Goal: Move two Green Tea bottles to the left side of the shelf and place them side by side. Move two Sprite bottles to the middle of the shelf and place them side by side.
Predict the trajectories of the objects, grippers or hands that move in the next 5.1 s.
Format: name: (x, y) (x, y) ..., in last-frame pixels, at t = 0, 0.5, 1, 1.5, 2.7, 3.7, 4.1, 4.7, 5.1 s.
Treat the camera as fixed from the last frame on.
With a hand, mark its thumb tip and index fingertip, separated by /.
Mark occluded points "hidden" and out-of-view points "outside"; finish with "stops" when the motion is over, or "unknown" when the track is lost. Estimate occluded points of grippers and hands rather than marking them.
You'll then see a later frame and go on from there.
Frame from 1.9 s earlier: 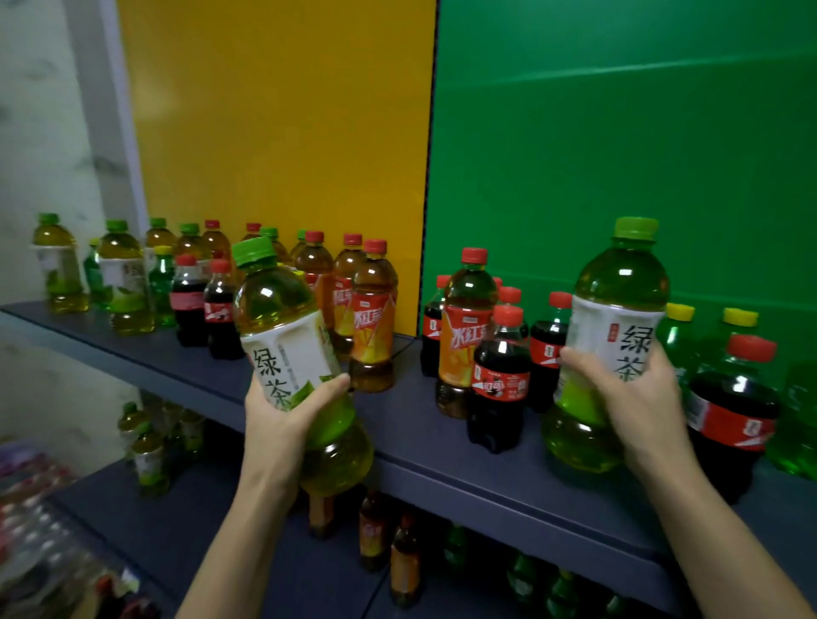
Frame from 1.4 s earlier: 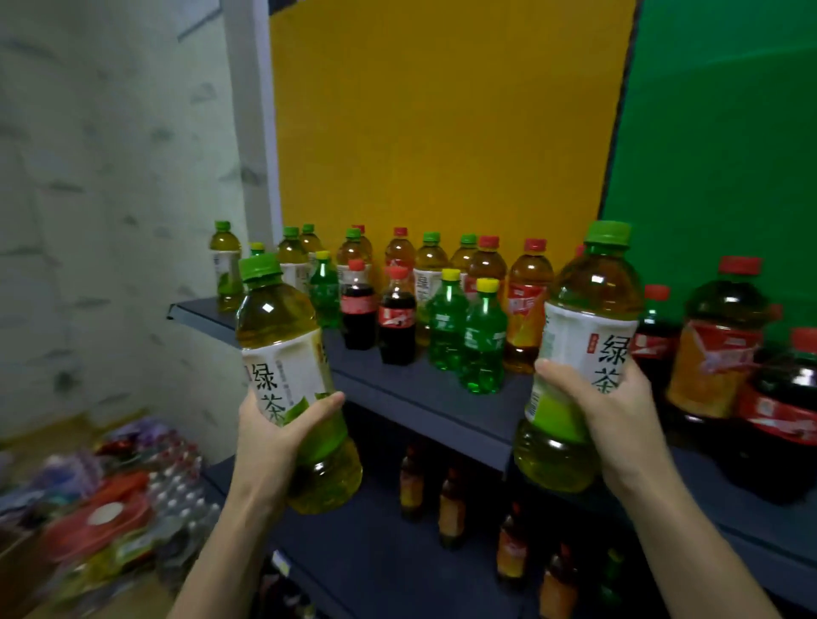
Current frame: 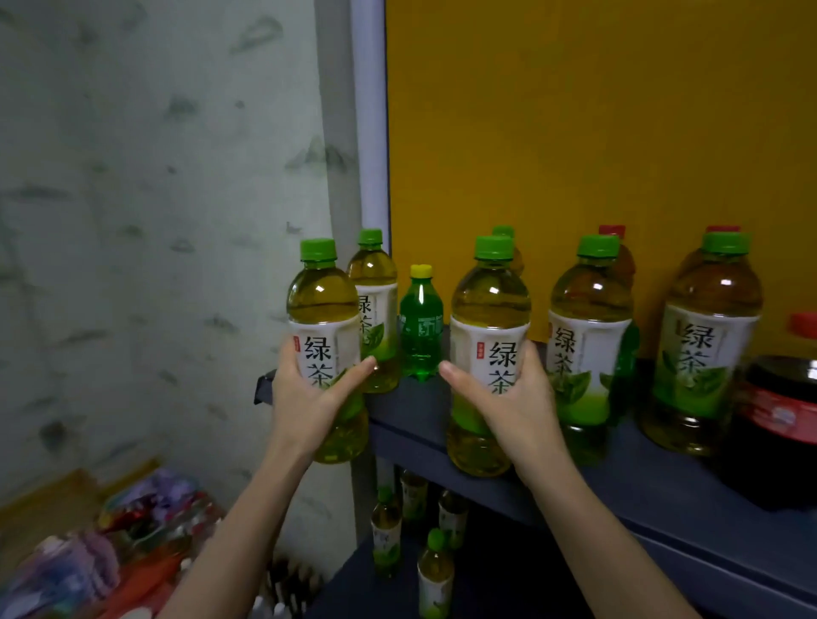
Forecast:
green tea bottle with green cap: (325, 351) (332, 316) (359, 303) (357, 304) (357, 304) (357, 304) (357, 304) hidden hidden
green tea bottle with green cap: (488, 357) (486, 335) (502, 328) stops
small Sprite bottle with yellow cap: (421, 322) (421, 322) (421, 322) (421, 322) (455, 318) (433, 342) (434, 359) (585, 437) outside
small Sprite bottle with yellow cap: (625, 364) hidden hidden hidden hidden (642, 383) (663, 410) outside hidden
left hand: (375, 365)/(335, 326) (372, 333)/(329, 293) (392, 321)/(353, 284) (443, 342)/(437, 299) (474, 313)/(446, 283) (470, 349)/(432, 304) (467, 366)/(444, 318) (636, 475)/(622, 377) outside
right hand: (440, 368)/(480, 332) (439, 337)/(491, 315) (453, 331)/(498, 317) (509, 415)/(498, 386) (601, 341)/(609, 315) (602, 370)/(676, 337) (620, 381)/(697, 366) outside unknown

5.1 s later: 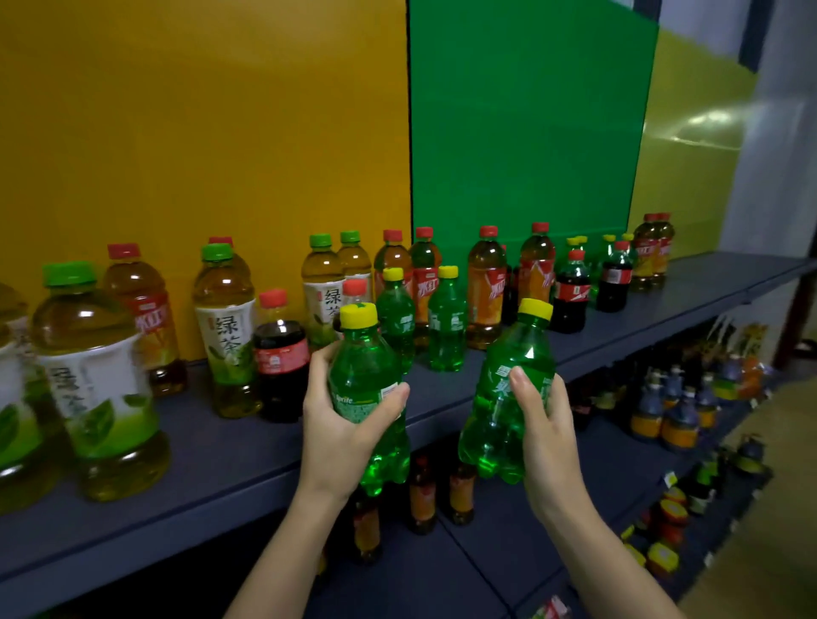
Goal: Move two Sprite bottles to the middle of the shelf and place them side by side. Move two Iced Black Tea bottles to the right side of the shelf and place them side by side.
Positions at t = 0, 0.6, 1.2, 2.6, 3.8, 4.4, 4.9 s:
small Sprite bottle with yellow cap: (370, 398) (467, 349) (569, 300) (670, 270) (652, 269) stops
small Sprite bottle with yellow cap: (511, 389) (557, 339) (623, 307) (694, 262) (711, 253) stops
iced black tea bottle with red cap: (663, 249) (663, 249) (663, 249) (663, 249) (652, 250) (704, 243) (722, 248)
left hand: (409, 392)/(371, 343) (496, 344)/(462, 309) (595, 296)/(563, 273) (694, 264)/(659, 254) (700, 262)/(678, 244) (655, 255)/(630, 246) (665, 252)/(647, 251)
right hand: (516, 369)/(555, 355) (554, 326)/(571, 304) (630, 294)/(647, 288) (687, 261)/(680, 248) (649, 260)/(641, 250) (692, 251)/(692, 243) (710, 255)/(709, 246)

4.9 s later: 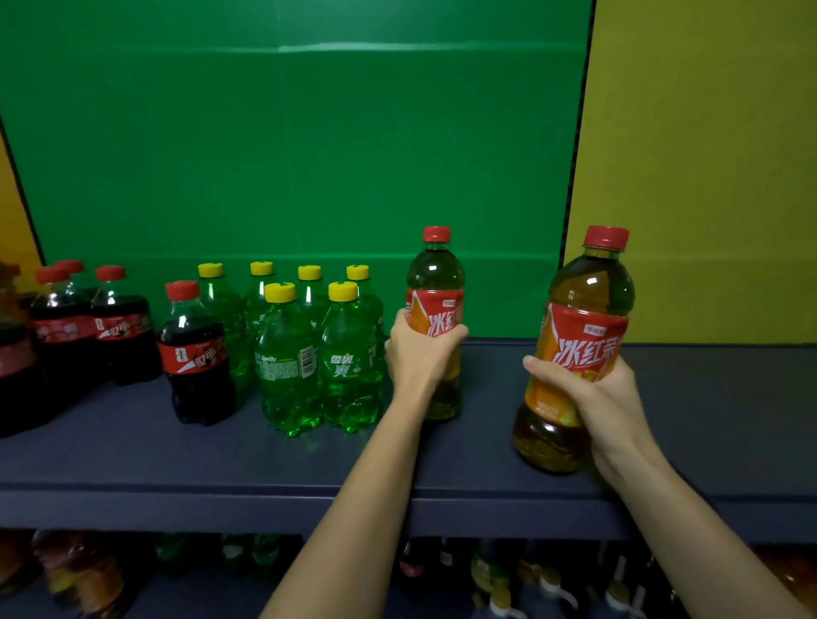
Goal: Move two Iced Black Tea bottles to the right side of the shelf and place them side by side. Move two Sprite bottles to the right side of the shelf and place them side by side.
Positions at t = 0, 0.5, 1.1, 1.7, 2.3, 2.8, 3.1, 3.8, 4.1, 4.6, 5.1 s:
iced black tea bottle with red cap: (435, 322) (278, 309) outside hidden outside outside outside outside stops
iced black tea bottle with red cap: (574, 348) (471, 310) outside outside outside outside outside outside stops
left hand: (470, 326)/(431, 315) (339, 339)/(312, 304) outside outside outside outside outside outside outside outside outside
right hand: (523, 360)/(551, 333) (413, 350)/(439, 304) outside outside outside outside outside outside outside outside outside

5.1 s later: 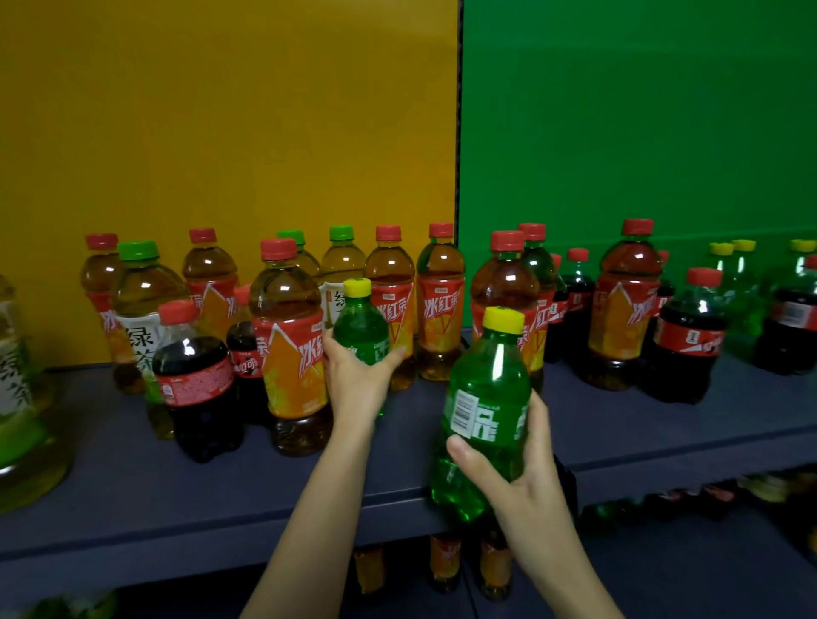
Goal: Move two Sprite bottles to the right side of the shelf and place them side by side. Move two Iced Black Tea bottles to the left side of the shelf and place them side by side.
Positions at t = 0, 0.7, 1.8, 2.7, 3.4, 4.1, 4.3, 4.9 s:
small Sprite bottle with yellow cap: (361, 345) (453, 379) outside outside outside hidden hidden hidden
small Sprite bottle with yellow cap: (483, 415) (701, 453) outside outside outside hidden hidden hidden
iced black tea bottle with red cap: (541, 291) (541, 291) (541, 291) (541, 291) (541, 291) (541, 291) (541, 291) (518, 311)
iced black tea bottle with red cap: (623, 304) (623, 304) (623, 304) (623, 304) (623, 304) (623, 304) (623, 304) (598, 303)
left hand: (409, 347)/(336, 319) (522, 391)/(476, 332) outside outside outside (612, 346)/(590, 313) (598, 336)/(552, 291) (557, 335)/(504, 312)
right hand: (441, 440)/(487, 368) (679, 431)/(685, 400) outside outside outside (692, 306)/(704, 250) (637, 299)/(682, 245) (576, 333)/(608, 292)

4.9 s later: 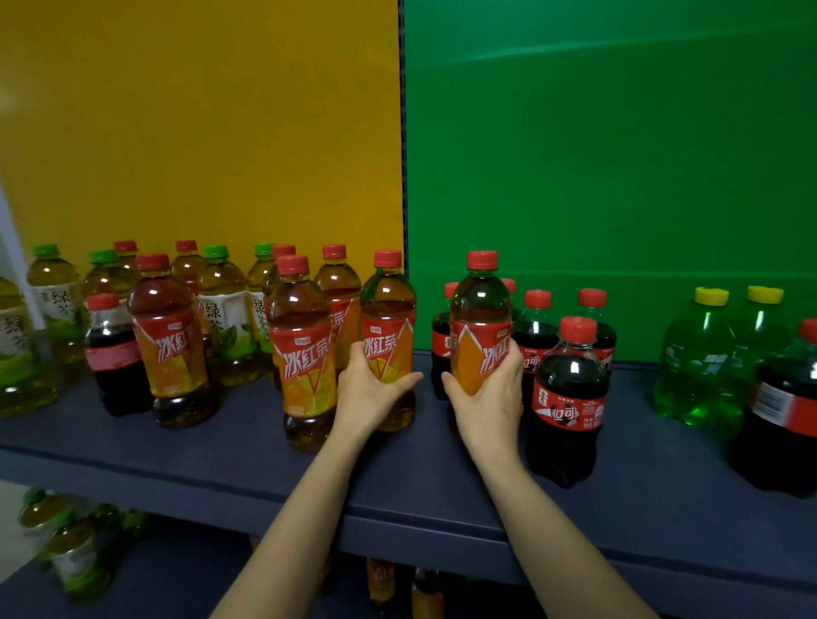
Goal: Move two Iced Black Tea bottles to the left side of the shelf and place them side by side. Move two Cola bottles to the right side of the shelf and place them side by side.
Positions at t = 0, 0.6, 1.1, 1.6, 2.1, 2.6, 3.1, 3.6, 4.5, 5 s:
iced black tea bottle with red cap: (387, 338) (277, 372) (187, 361) (229, 346) stops
iced black tea bottle with red cap: (481, 342) (401, 365) (316, 355) (316, 352) stops
small cola bottle with red cap: (116, 355) (116, 355) (116, 355) (116, 355) (116, 355) (112, 350) (93, 357) (50, 363) (51, 362) (26, 360)
small cola bottle with red cap: hidden hidden hidden (151, 343) (151, 343) (151, 343) (151, 343) (157, 341) (169, 348) (89, 380)
left hand: (424, 370)/(380, 338) (333, 409)/(293, 360) (223, 393)/(196, 358) (256, 376)/(229, 340) (121, 388)/(114, 384) (110, 379)/(104, 339) (97, 374)/(87, 344) (55, 385)/(49, 349) (57, 389)/(62, 349) (37, 388)/(51, 339)
right hand: (441, 371)/(503, 331) (354, 385)/(400, 343) (268, 363)/(325, 334) (267, 363)/(325, 337) (199, 379)/(191, 350) (92, 377)/(112, 334) (98, 373)/(144, 336) (137, 358)/(172, 319) (134, 369)/(188, 345) (23, 394)/(120, 351)

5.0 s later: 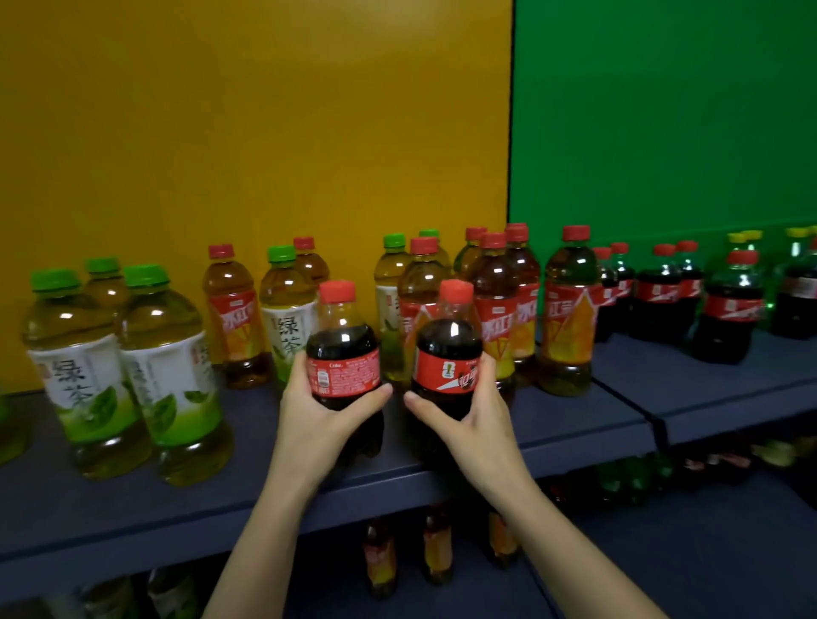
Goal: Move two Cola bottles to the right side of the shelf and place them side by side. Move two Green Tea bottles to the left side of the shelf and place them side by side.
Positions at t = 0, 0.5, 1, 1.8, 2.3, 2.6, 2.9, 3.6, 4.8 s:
small cola bottle with red cap: (343, 370) (661, 380) (783, 333) (711, 297) (709, 302) (709, 302) (709, 302) hidden hidden
small cola bottle with red cap: (448, 368) (793, 379) outside (758, 295) (740, 298) (740, 298) (740, 298) hidden hidden
left hand: (396, 391)/(353, 343) (720, 404)/(662, 349) outside/(783, 319) (735, 303)/(690, 286) (722, 317)/(670, 294) (713, 340)/(690, 347) (697, 412)/(657, 431) (483, 473)/(463, 469) (409, 276)/(389, 255)
right hand: (401, 396)/(449, 336) (747, 411)/(782, 351) outside (743, 307)/(758, 277) (763, 313)/(779, 274) (782, 313)/(790, 299) (736, 366)/(750, 359) (546, 391)/(540, 382) (430, 259)/(430, 244)

